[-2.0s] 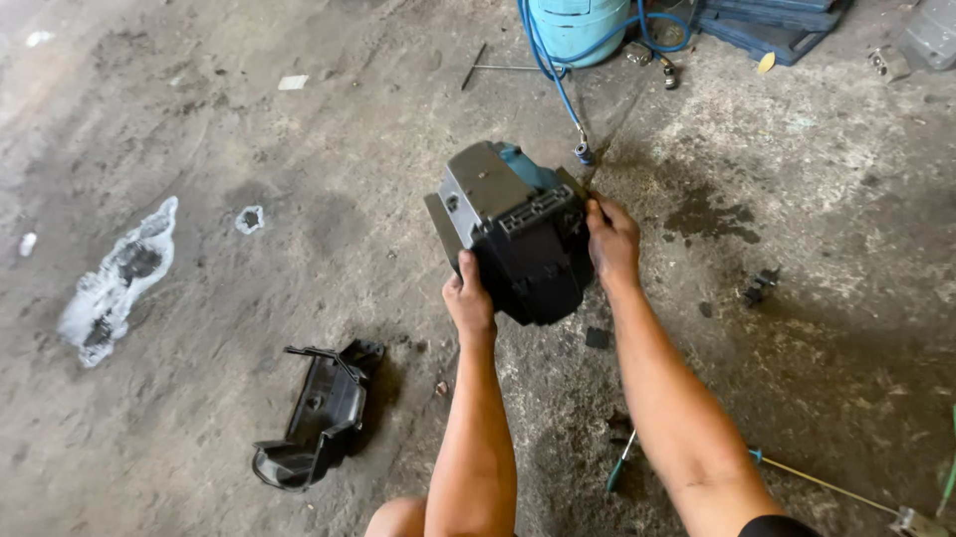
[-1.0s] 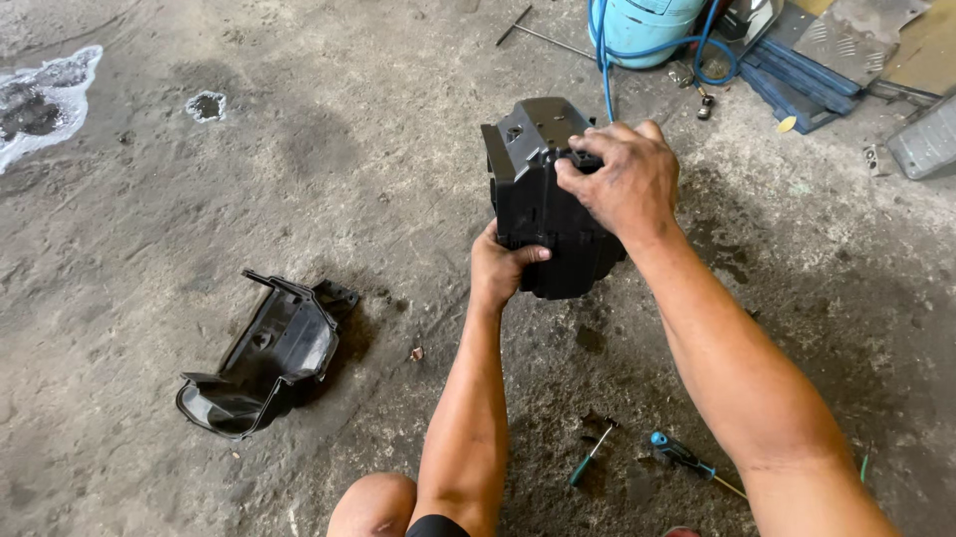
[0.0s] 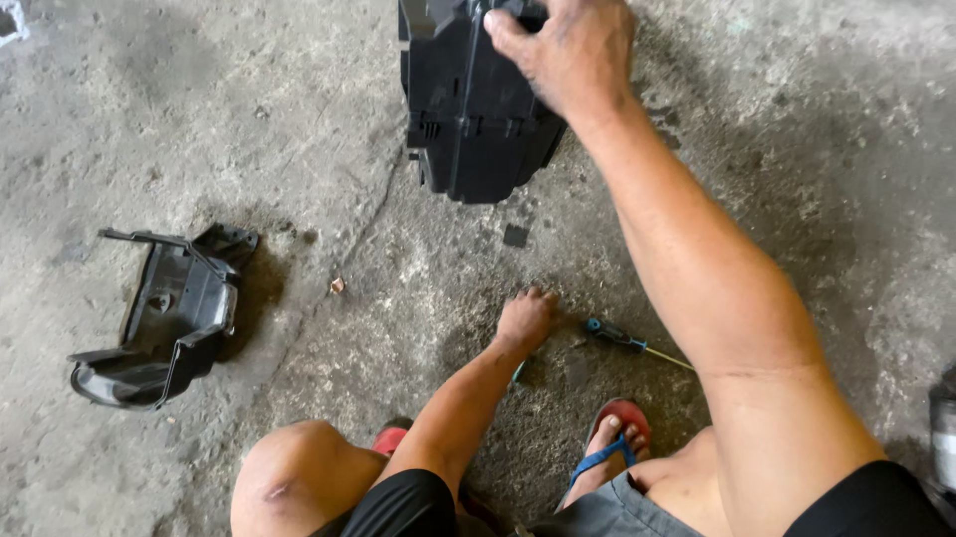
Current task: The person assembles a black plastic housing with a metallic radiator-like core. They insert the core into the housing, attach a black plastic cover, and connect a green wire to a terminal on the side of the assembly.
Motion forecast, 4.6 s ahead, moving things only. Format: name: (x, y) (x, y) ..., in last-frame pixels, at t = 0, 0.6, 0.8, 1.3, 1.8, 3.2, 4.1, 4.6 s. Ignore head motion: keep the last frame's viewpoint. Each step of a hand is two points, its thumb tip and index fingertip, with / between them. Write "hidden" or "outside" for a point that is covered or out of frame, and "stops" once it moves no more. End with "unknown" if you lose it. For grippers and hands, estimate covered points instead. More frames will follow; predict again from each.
black plastic housing with metal core: (478, 92) (475, 71) (478, 72) (476, 74) (470, 70) (452, 96) (474, 77) (479, 83)
left hand: (560, 320)/(550, 301) (397, 190)/(395, 190) (383, 148)/(384, 143) (409, 131)/(397, 130) (409, 104)/(397, 91) (532, 318)/(526, 302) (492, 152)/(483, 135) (461, 138)/(459, 125)
right hand: (492, 17)/outside (480, 6)/outside (481, 5)/outside (483, 2)/outside (483, 6)/outside (457, 11)/outside (480, 19)/outside (486, 23)/outside

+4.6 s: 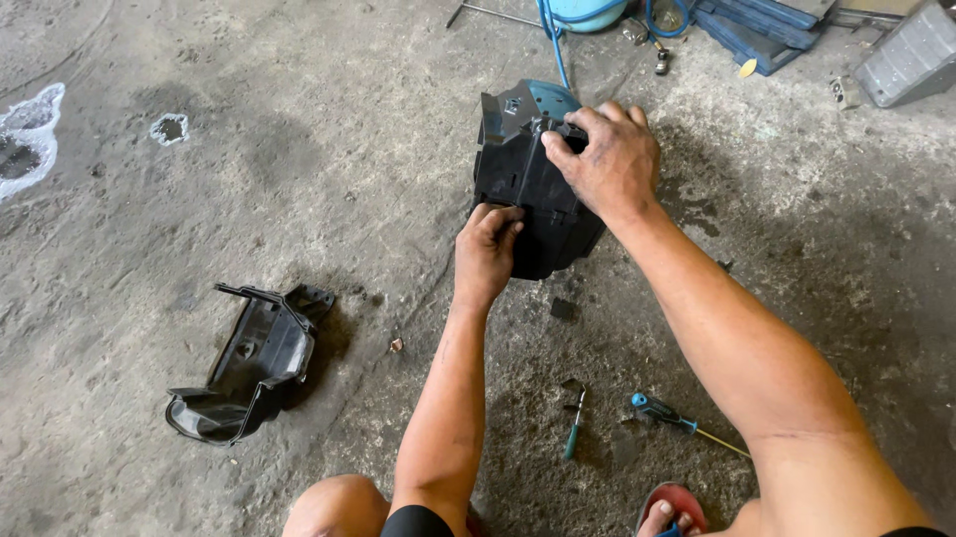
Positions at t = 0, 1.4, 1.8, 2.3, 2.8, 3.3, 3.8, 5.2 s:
black plastic housing with metal core: (538, 182) (531, 191) (529, 188) (527, 178) (527, 179) (525, 179) (526, 180) (609, 221)
left hand: (521, 223)/(519, 213) (579, 357)/(589, 346) (575, 335)/(570, 329) (551, 239)/(550, 223) (546, 232)/(542, 216) (548, 231)/(544, 212) (555, 228)/(552, 222) (581, 278)/(560, 258)
right hand: (546, 140)/(577, 119) (537, 141)/(561, 130) (537, 146)/(564, 132) (530, 143)/(560, 130) (531, 146)/(559, 131) (530, 145)/(557, 132) (530, 154)/(552, 141) (704, 214)/(720, 245)

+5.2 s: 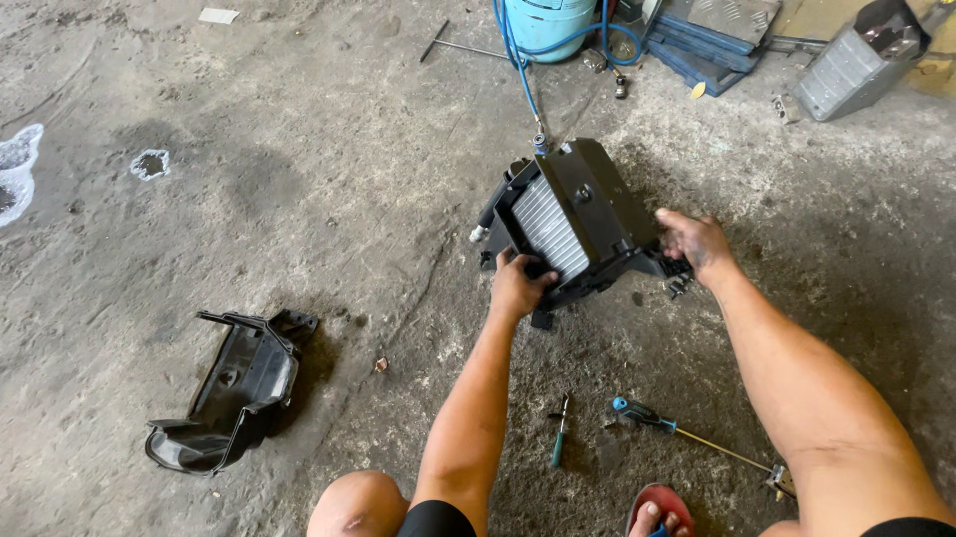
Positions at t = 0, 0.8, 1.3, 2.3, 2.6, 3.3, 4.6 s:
black plastic housing with metal core: (575, 224) (555, 290) (576, 289) (529, 300) (533, 307) (531, 292) (539, 285)
left hand: (553, 277)/(534, 260) (441, 252)/(446, 259) (503, 248)/(487, 272) (534, 272)/(490, 233) (547, 299)/(502, 234) (541, 291)/(510, 229) (551, 273)/(519, 224)
right hand: (658, 212)/(674, 238) (561, 224)/(560, 210) (626, 225)/(607, 208) (577, 283)/(578, 246) (579, 308)/(578, 257) (570, 294)/(566, 246) (548, 351)/(543, 333)

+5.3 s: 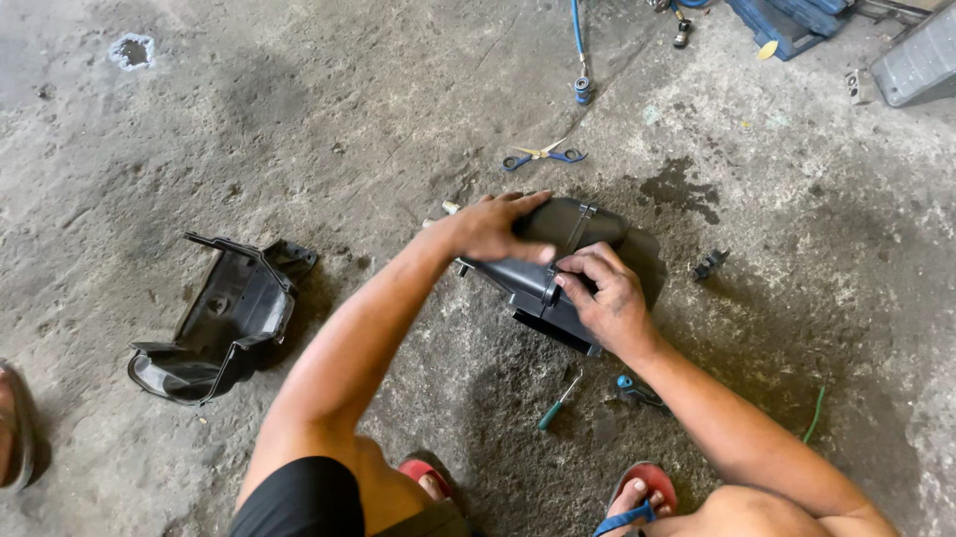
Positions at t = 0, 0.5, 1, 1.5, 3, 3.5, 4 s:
black plastic housing with metal core: (560, 268) (570, 260) (569, 256) (566, 264) (564, 265) (579, 283) (548, 286)
left hand: (558, 270)/(553, 188) (547, 316)/(560, 205) (554, 325)/(554, 198) (554, 312)/(550, 202) (551, 315)/(548, 212) (564, 321)/(553, 209) (583, 291)/(555, 222)
right hand: (557, 281)/(561, 267) (559, 272)/(563, 262) (551, 272)/(556, 260) (562, 268)/(564, 263) (542, 275)/(564, 260) (621, 251)/(636, 214) (574, 317)/(598, 244)

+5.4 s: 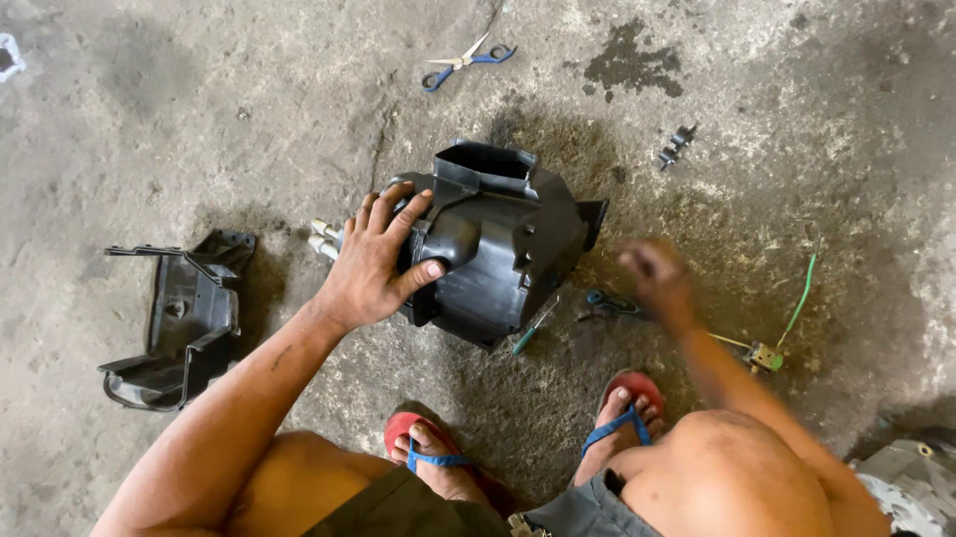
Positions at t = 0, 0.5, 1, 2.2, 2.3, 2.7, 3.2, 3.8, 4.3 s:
black plastic housing with metal core: (481, 246) (466, 254) (462, 255) (450, 247) (450, 247) (470, 246) (465, 250) (446, 266) (447, 264)
left hand: (446, 274)/(424, 191) (444, 272)/(423, 193) (440, 273)/(420, 193) (442, 272)/(423, 194) (440, 268)/(421, 190) (455, 257)/(432, 180) (445, 290)/(430, 177) (398, 216)/(429, 179) (417, 234)/(430, 183)
right hand: (622, 259)/(624, 250) (496, 173)/(501, 160) (452, 182)/(468, 178) (462, 191)/(450, 177) (472, 187)/(455, 162) (570, 295)/(579, 289) (566, 347)/(559, 329) (443, 236)/(427, 217) (444, 211)/(428, 190)

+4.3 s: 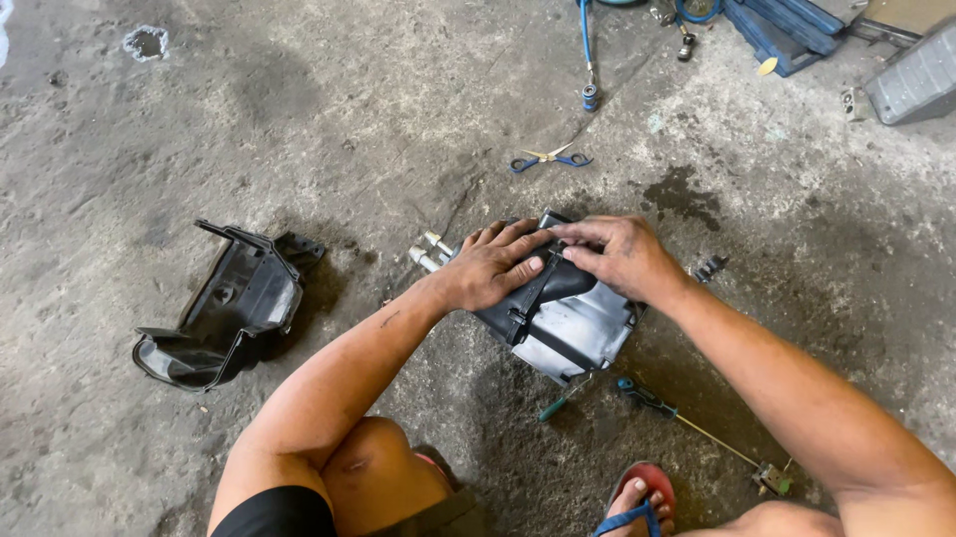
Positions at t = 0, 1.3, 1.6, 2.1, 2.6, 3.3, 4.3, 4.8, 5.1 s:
black plastic housing with metal core: (553, 298) (549, 304) (546, 307) (541, 308) (554, 308) (567, 247) (582, 226) (628, 232) (597, 223)
left hand: (540, 266)/(550, 233) (547, 282)/(537, 234) (510, 284)/(516, 259) (504, 247)/(479, 231) (448, 193)/(468, 207) (568, 271)/(574, 178) (579, 213)/(506, 194) (606, 234)/(605, 197) (556, 212)/(570, 170)
right hand: (568, 254)/(558, 236) (560, 216)/(557, 226) (649, 249)/(651, 257) (635, 266)/(617, 282) (661, 235)/(676, 282) (695, 213)/(660, 228) (670, 309)/(678, 309) (814, 311)/(825, 313) (870, 439)/(890, 442)

